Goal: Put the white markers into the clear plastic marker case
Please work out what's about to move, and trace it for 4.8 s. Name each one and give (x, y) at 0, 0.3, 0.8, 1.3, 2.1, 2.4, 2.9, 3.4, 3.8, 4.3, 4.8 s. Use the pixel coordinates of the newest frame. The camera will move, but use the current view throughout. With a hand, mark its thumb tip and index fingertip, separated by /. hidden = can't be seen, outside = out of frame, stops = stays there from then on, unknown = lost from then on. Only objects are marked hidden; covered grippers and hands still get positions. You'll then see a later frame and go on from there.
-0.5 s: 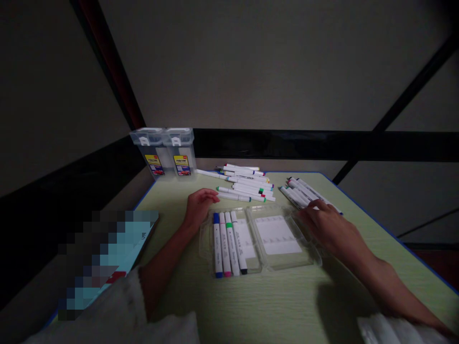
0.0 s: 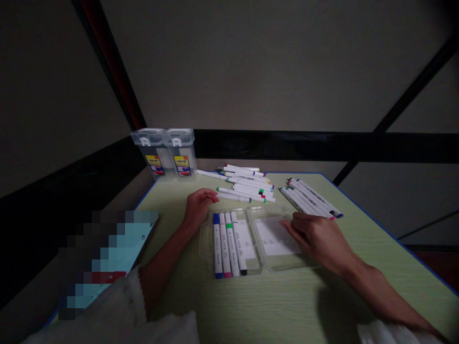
white marker with dark green ends: (234, 197) (234, 197) (234, 197) (234, 197) (231, 200) (231, 201) (231, 202) (238, 196) (253, 195) (265, 201) (262, 202)
left hand: (213, 200)/(218, 195) (212, 200)/(217, 196) (206, 200)/(213, 186) (212, 204)/(221, 193) (215, 203)/(219, 203) (215, 203)/(218, 204) (215, 205)/(218, 203) (219, 199)/(221, 198) (229, 199)/(230, 198) (242, 209)/(244, 209) (256, 221)/(258, 218)
right hand: (286, 223)/(297, 239) (289, 239)/(296, 259) (278, 248)/(290, 267) (270, 250)/(283, 265) (268, 251)/(282, 265) (268, 251)/(281, 264) (269, 253)/(282, 265) (269, 253)/(281, 266) (270, 250)/(257, 237) (272, 246)/(259, 214) (272, 244)/(257, 212)

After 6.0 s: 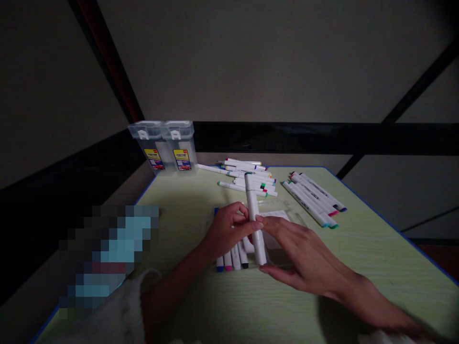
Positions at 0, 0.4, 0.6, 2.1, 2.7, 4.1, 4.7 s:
white marker with dark green ends: (255, 217) (256, 218) (254, 218) (250, 220) (249, 226) (248, 242) (248, 238)
left hand: (266, 227)/(249, 224) (264, 227)/(250, 221) (265, 228)/(252, 203) (265, 235)/(227, 185) (253, 224)/(239, 188) (251, 232)/(238, 209) (248, 227)/(238, 204)
right hand: (264, 264)/(254, 224) (265, 265)/(256, 228) (268, 265)/(256, 226) (266, 267)/(246, 245) (260, 281)/(248, 264) (258, 293)/(244, 261) (257, 283)/(243, 250)

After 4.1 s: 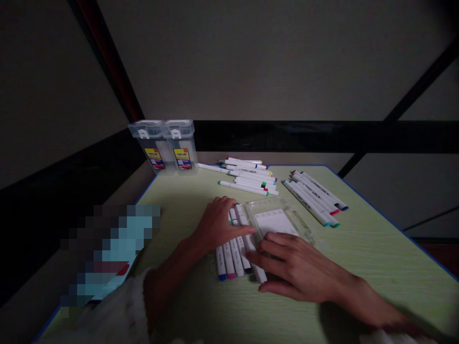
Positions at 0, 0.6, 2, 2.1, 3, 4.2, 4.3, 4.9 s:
left hand: (252, 231)/(239, 208) (249, 226)/(238, 203) (247, 224)/(238, 204) (248, 225)/(238, 204) (246, 223)/(240, 202) (246, 224)/(238, 204) (246, 223)/(238, 204) (240, 211)/(234, 199)
right hand: (259, 292)/(245, 260) (258, 282)/(244, 249) (258, 285)/(246, 246) (257, 284)/(243, 248) (260, 286)/(248, 253) (254, 288)/(247, 251) (254, 285)/(246, 250) (255, 275)/(248, 245)

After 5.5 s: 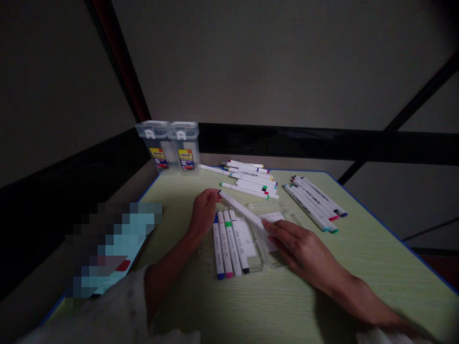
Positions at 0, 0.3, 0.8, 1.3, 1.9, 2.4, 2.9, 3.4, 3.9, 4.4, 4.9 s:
white marker with dark green ends: (245, 211) (250, 208) (255, 211) (263, 203) (296, 198) (295, 202) (294, 203) (294, 203) (294, 203) (293, 203) (298, 203)
left hand: (216, 193)/(222, 194) (218, 192)/(222, 198) (224, 196)/(227, 205) (230, 203)/(233, 200) (230, 207)/(232, 199) (230, 207)/(232, 201) (229, 208)/(232, 202) (229, 208)/(232, 203) (229, 206)/(232, 203) (230, 207)/(233, 205) (230, 207)/(235, 207)
right hand: (275, 238)/(259, 224) (282, 229)/(268, 218) (278, 229)/(277, 226) (287, 218)/(287, 220) (312, 209)/(318, 216) (308, 214)/(317, 223) (309, 216)/(316, 224) (307, 218)/(316, 225) (308, 217)/(315, 224) (305, 211)/(309, 217) (280, 218)/(278, 208)

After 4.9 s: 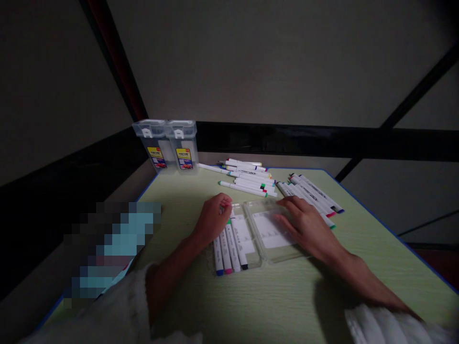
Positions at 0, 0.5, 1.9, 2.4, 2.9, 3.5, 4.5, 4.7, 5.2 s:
white marker with bright green ends: (242, 188) (242, 188) (242, 188) (239, 188) (237, 189) (241, 192) (239, 207) (240, 213) (241, 224)
left hand: (228, 205)/(233, 206) (229, 206)/(233, 206) (222, 193)/(216, 180) (220, 191)/(216, 181) (215, 187)/(210, 180) (216, 188)/(217, 183) (223, 196)/(225, 188) (224, 198)/(228, 189) (227, 204)/(233, 195)
right hand: (277, 215)/(276, 206) (270, 219)/(269, 203) (259, 211)/(262, 196) (260, 212)/(261, 197) (262, 212)/(259, 196) (269, 204)/(263, 196) (260, 237)/(246, 230) (255, 249)/(243, 236) (249, 266)/(241, 245)

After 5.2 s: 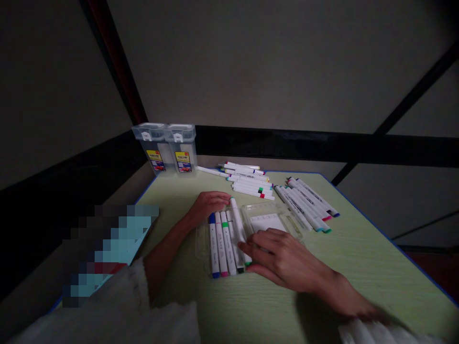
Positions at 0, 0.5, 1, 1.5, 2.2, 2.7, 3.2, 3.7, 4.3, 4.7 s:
white marker with bright green ends: (240, 228) (242, 233) (242, 233) (243, 237) (243, 238) (242, 238) (242, 238) (243, 240) stops
left hand: (226, 208)/(232, 199) (227, 209)/(231, 200) (228, 213)/(234, 203) (229, 215)/(236, 206) (227, 208)/(239, 206) (228, 209)/(239, 206) (228, 209)/(238, 206) (229, 209)/(239, 207) (230, 211)/(236, 202) (230, 210)/(236, 206)
right hand: (247, 270)/(239, 249) (252, 274)/(243, 249) (253, 276)/(245, 250) (252, 281)/(244, 252) (254, 279)/(244, 255) (254, 280)/(245, 256) (253, 281)/(247, 259) (252, 282)/(242, 257) (254, 289)/(242, 250) (257, 288)/(245, 250)

